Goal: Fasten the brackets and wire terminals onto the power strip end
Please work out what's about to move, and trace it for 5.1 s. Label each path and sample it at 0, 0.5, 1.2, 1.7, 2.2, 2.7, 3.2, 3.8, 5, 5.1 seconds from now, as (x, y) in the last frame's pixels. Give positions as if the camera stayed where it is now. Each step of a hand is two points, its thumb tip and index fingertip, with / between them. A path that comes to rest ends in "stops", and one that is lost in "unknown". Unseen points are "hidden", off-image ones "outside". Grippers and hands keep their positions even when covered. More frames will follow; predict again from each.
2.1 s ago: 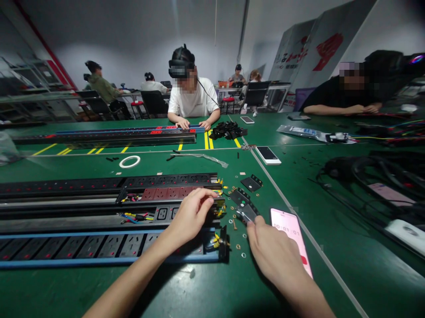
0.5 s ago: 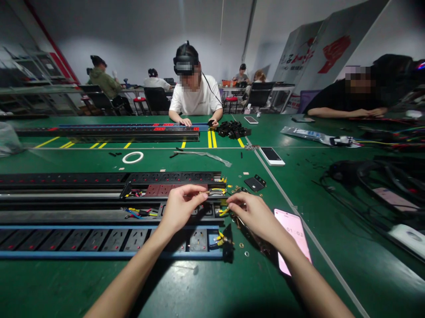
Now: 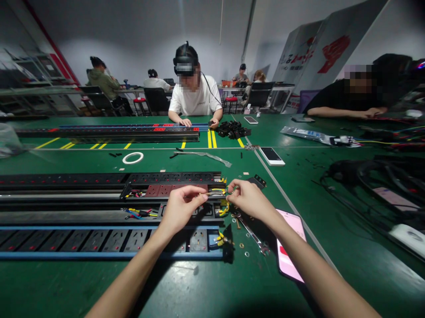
right hand: (230, 198)/(230, 197) (231, 202)/(223, 196) (231, 198)/(244, 197) (232, 203)/(229, 202) (229, 201)/(231, 202) (229, 202)/(230, 197) (226, 202)/(226, 205) (225, 211)/(224, 192) (226, 204)/(229, 191) (225, 203)/(231, 194)

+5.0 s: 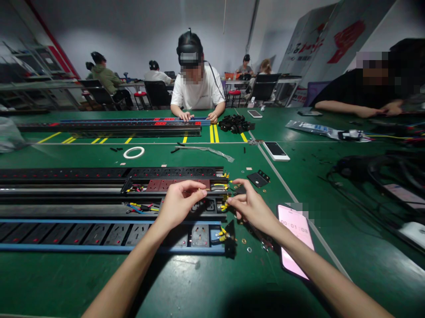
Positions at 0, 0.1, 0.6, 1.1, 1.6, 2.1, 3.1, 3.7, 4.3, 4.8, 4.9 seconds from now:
left hand: (208, 193)/(206, 189) (209, 192)/(206, 189) (208, 192)/(206, 189) (206, 192)/(205, 190) (206, 192)/(205, 189) (206, 193)/(205, 190) (206, 193)/(205, 190) (208, 194)/(207, 191) (210, 196)/(210, 195) (211, 198)/(211, 197) (212, 198)/(213, 198)
right hand: (228, 200)/(232, 186) (227, 199)/(233, 189) (229, 198)/(237, 195) (230, 209)/(243, 203) (234, 214)/(243, 210) (236, 199)/(231, 196) (237, 197)/(247, 196) (238, 195)/(241, 202) (233, 194)/(235, 200) (232, 196)/(238, 205) (229, 195)/(236, 204)

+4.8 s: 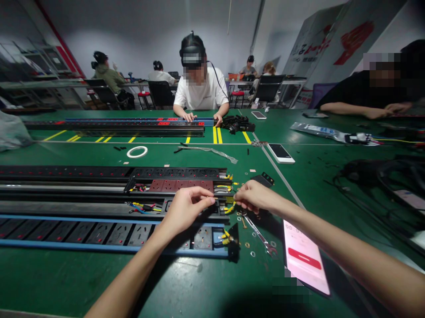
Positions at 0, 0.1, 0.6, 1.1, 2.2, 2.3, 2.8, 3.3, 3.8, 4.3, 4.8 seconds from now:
left hand: (215, 199)/(215, 199) (215, 199)/(217, 199) (217, 198)/(218, 199) (229, 198)/(231, 198) (229, 204)/(232, 205) (229, 205)/(231, 205) (233, 203)/(234, 196) (233, 202)/(237, 203) (227, 207)/(236, 210) (226, 210)/(234, 215) (226, 208)/(241, 190)
right hand: (236, 198)/(242, 207) (233, 197)/(240, 206) (237, 207)/(233, 206) (232, 209)/(233, 206) (237, 204)/(232, 203) (236, 203)/(231, 203) (232, 203)/(241, 201) (233, 209)/(246, 206) (235, 214)/(244, 207) (233, 213)/(254, 210) (234, 212)/(250, 209)

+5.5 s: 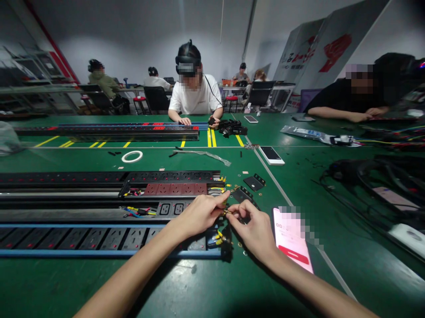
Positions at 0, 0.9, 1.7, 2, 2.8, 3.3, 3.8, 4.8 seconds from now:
left hand: (222, 211)/(233, 192) (223, 213)/(232, 209) (222, 210)/(223, 209) stops
right hand: (231, 214)/(244, 220) (247, 237)/(242, 229) (256, 228)/(246, 231) (251, 232)/(246, 237) (237, 218)/(235, 223) (251, 232)/(247, 239) (231, 207)/(229, 209) (228, 208)/(226, 207)

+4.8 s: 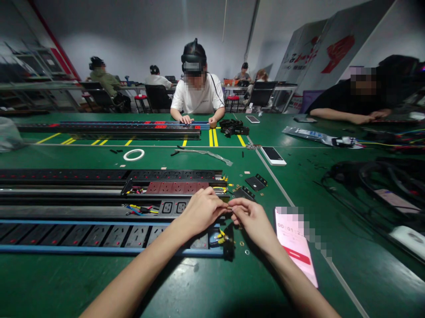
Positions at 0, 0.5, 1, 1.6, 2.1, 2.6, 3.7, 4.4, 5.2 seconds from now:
yellow-green ground wire with ring terminals: (224, 215) (223, 216) (223, 210) (225, 212) (224, 210) (223, 211) (216, 211) (217, 210) (219, 207)
left hand: (227, 210)/(228, 209) (225, 208)/(227, 207) (223, 207)/(223, 208) (224, 209)/(225, 210) (222, 219)/(226, 211) (219, 225)/(225, 211) (196, 221)/(217, 212) (206, 212)/(216, 212) (202, 214)/(218, 208)
right hand: (231, 207)/(228, 206) (235, 218)/(229, 216) (238, 236)/(227, 226) (237, 249)/(226, 250) (254, 243)/(236, 235) (242, 243)/(225, 220) (232, 228)/(213, 223) (233, 224)/(212, 223) (245, 240)/(230, 236)

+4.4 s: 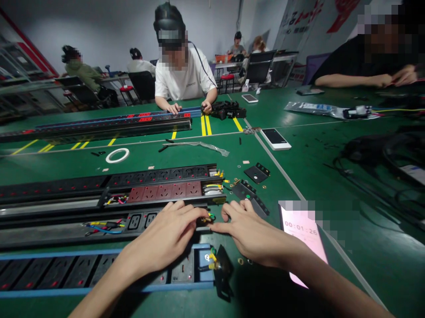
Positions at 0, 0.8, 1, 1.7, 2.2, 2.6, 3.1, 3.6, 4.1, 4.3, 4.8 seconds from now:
yellow-green ground wire with ring terminals: (210, 218) (212, 213) (212, 210) (212, 219) (210, 216) (207, 210) (207, 219) stops
brass bolt: hidden (208, 219) (208, 219) (208, 218) (207, 214) (206, 207) (207, 226) (209, 230) (207, 226) (206, 224) (210, 231)
right hand: (231, 230)/(207, 230) (246, 250)/(228, 246) (252, 244)/(235, 242) (219, 237)/(209, 227) (223, 220)/(208, 224) (231, 228)/(221, 230) (234, 226)/(227, 229) (221, 227)/(211, 226) (224, 228)/(205, 221) (223, 229)/(207, 223) (220, 229)/(217, 234)

